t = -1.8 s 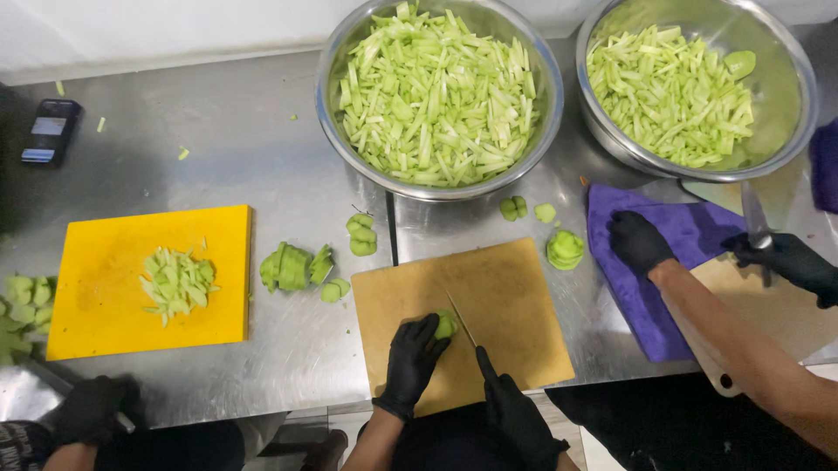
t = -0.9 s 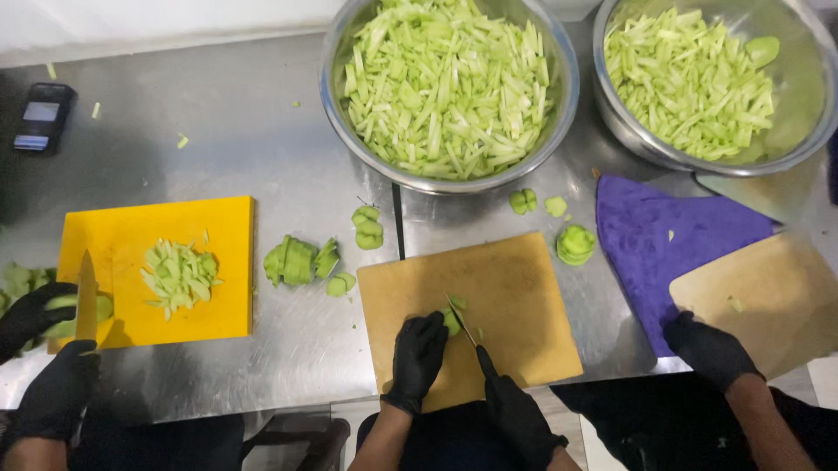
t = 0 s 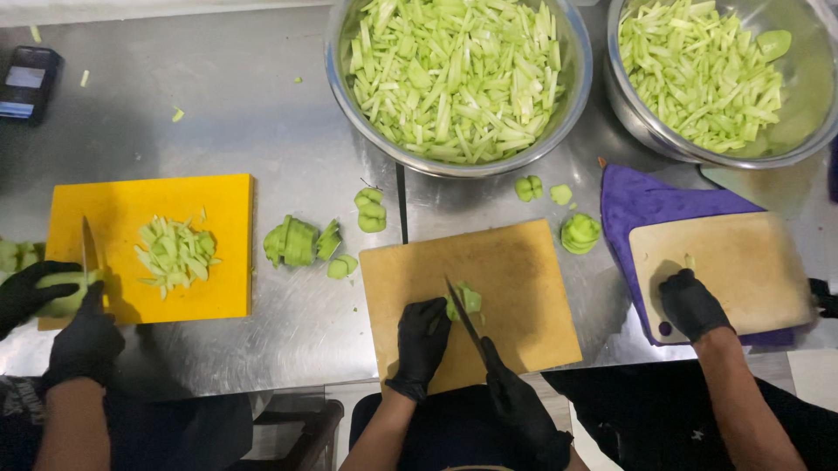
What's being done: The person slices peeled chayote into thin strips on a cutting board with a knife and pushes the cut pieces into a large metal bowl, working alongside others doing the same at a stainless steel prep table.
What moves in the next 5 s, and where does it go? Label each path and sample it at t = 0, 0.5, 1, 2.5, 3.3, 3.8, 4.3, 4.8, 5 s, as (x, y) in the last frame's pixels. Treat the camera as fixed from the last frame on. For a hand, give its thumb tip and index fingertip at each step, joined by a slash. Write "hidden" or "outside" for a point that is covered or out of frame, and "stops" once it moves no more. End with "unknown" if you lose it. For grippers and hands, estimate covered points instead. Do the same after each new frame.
red-handled kitchen knife: (471, 330) (472, 334) (465, 333) (477, 321) (536, 325) (522, 304) (474, 281) (480, 304) (480, 304)
small bunch of chayote pieces: (462, 302) (463, 300) (464, 301) (464, 299) (527, 287) stops
stack of large chayote slices: (292, 242) (292, 242) (292, 242) (292, 242) (292, 242) (292, 242) (292, 242) (292, 242) (263, 230)
left hand: (445, 317)/(443, 303) (447, 315)/(439, 306) (447, 314)/(440, 307) (438, 326)/(422, 299) (493, 285)/(497, 266) (326, 277)/(292, 258) (294, 275)/(291, 200) (294, 270)/(314, 200) (311, 263)/(333, 207)
right hand: (491, 383)/(490, 342) (487, 387)/(489, 343) (480, 386)/(480, 342) (495, 361)/(492, 327) (543, 378)/(550, 344) (528, 353)/(532, 315) (447, 326)/(457, 292) (312, 269)/(323, 255) (331, 258)/(339, 246)

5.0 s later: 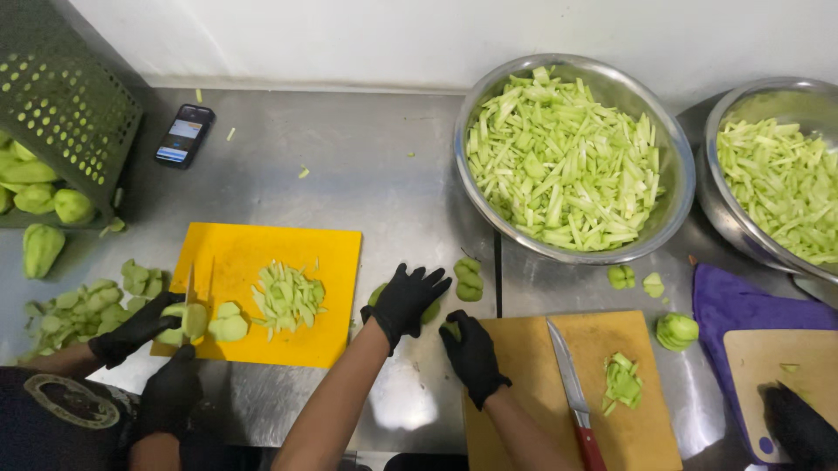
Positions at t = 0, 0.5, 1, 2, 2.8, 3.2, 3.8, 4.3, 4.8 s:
stack of large chayote slices: (380, 296) (421, 313) (402, 305) (387, 312) (413, 320) (410, 321) (402, 333) (399, 348) (387, 343)
bunch of round chayote slices: hidden hidden hidden (404, 303) (685, 320) (680, 341) (683, 333) (690, 338) (689, 343)
left hand: (417, 333)/(447, 282) (425, 337)/(431, 267) (398, 339)/(402, 275) (398, 327)/(388, 284) (426, 342)/(419, 294) (423, 343)/(417, 301) (412, 357)/(405, 309) (396, 365)/(408, 325) (401, 360)/(381, 323)
right hand: (443, 332)/(450, 320) (422, 326)/(440, 300) (396, 328)/(420, 281) (401, 319)/(408, 285) (678, 340)/(688, 305) (672, 363)/(684, 333) (671, 362)/(688, 334) (686, 354)/(716, 337) (509, 386)/(512, 350)

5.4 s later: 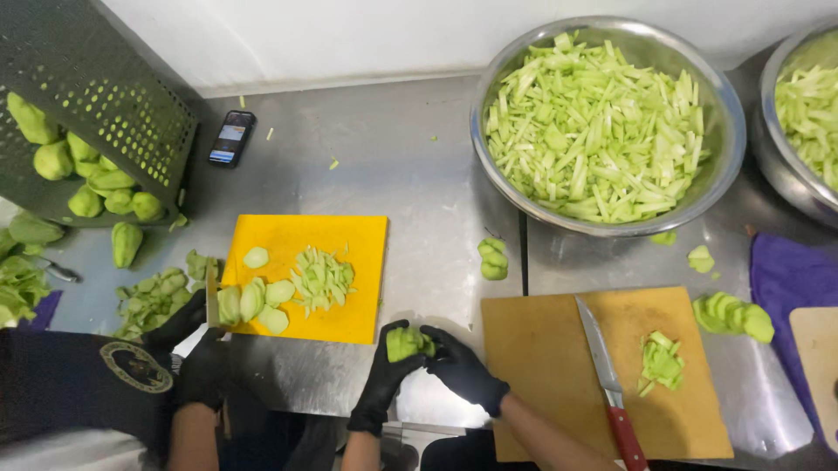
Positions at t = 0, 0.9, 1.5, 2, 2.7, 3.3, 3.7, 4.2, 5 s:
red-handled kitchen knife: (606, 374) (606, 374) (606, 374) (606, 374) (606, 374) (635, 392) (630, 403) (624, 408) (619, 405)
stack of large chayote slices: (405, 344) (501, 362) (455, 331) (440, 328) stops
small stack of chayote slices: hidden (527, 373) (546, 370) (553, 371) (554, 370) (578, 366) (579, 371) (585, 379) (607, 370)
left hand: (425, 358)/(409, 322) (505, 373)/(508, 334) (447, 330)/(442, 316) (560, 415)/(540, 359) (551, 394)/(548, 353) (573, 396)/(571, 350) (573, 390)/(576, 356) (585, 398)/(561, 362) (599, 376)/(586, 350)
right hand: (425, 366)/(421, 329) (507, 396)/(521, 349) (550, 381)/(552, 346) (572, 371)/(573, 331) (523, 299)/(531, 266) (635, 444)/(642, 401) (635, 440)/(638, 402) (787, 326)/(766, 306) outside

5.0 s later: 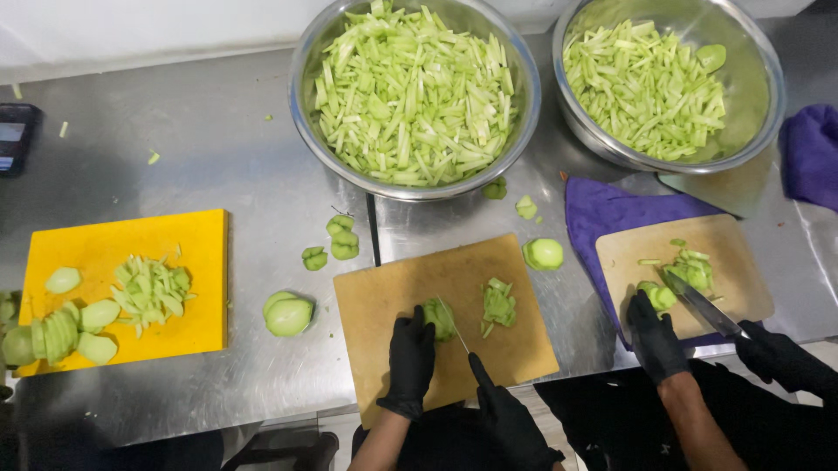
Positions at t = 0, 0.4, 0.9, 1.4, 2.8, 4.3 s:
small stack of chayote slices: (439, 319) (438, 319) (443, 317) (441, 318) (447, 313) (475, 306)
left hand: (432, 326)/(421, 305) (432, 327)/(422, 308) (432, 328)/(424, 310) (431, 327)/(422, 310) (427, 323)/(425, 319) (453, 311)/(453, 320)
right hand: (628, 316)/(627, 292) (643, 308)/(639, 295) (635, 309)/(631, 302) (638, 322)/(626, 293) (640, 319)/(624, 295) (495, 379)/(495, 349)

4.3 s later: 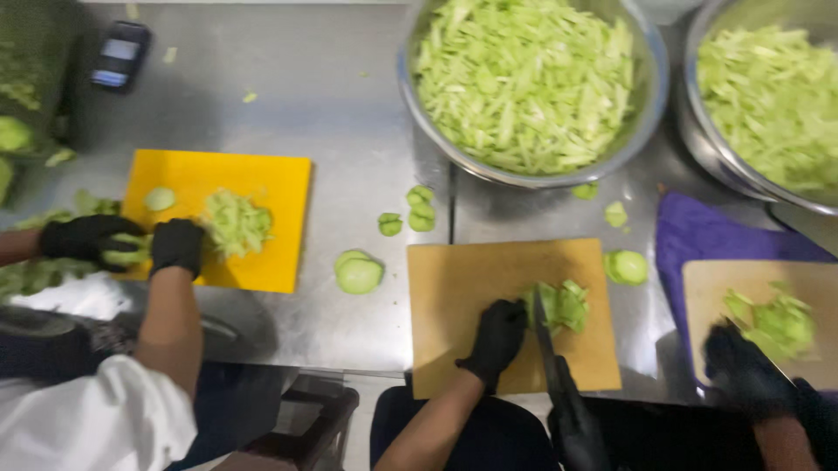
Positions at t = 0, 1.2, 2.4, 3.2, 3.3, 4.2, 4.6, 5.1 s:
red-handled kitchen knife: (547, 349) (531, 330) (491, 292) (507, 325) (506, 332) (507, 336) (503, 336) (499, 342)
stack of large chayote slices: (357, 272) (481, 323) (473, 342) (480, 307) stops
left hand: (520, 305)/(518, 314) (468, 308)/(486, 289) (472, 331)/(472, 326) (484, 326)/(458, 287) (479, 316)/(459, 285) (478, 314)/(464, 288) (477, 312)/(462, 285) (469, 314)/(461, 292)
right hand: (554, 383)/(558, 352) (504, 375)/(537, 334) (697, 321)/(671, 302) (743, 338)/(712, 321) (750, 338)/(712, 321) (609, 269)/(596, 256) (640, 286)/(640, 285) (687, 346)/(679, 330)

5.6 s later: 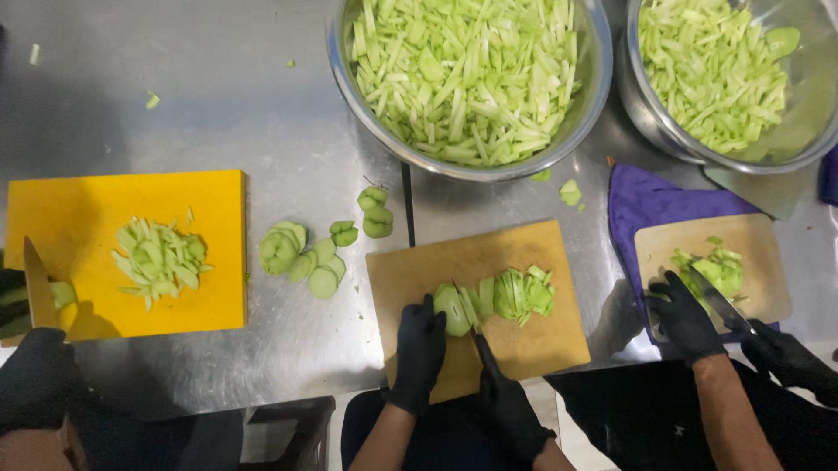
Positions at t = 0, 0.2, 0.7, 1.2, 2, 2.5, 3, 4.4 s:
red-handled kitchen knife: (475, 332) (486, 330) (471, 322) (467, 330) (465, 330) (463, 331) (473, 329) (453, 345)
left hand: (442, 317)/(432, 295) (443, 317)/(432, 296) (443, 317)/(432, 297) (441, 317)/(431, 298) (441, 319)/(431, 300) (439, 319)/(431, 303) (437, 321)/(432, 305) (436, 324)/(435, 320)
right hand: (653, 308)/(644, 288) (650, 307)/(640, 292) (647, 306)/(642, 292) (646, 315)/(637, 296) (641, 310)/(637, 294) (648, 320)/(635, 303) (643, 318)/(637, 304) (648, 322)/(633, 298)

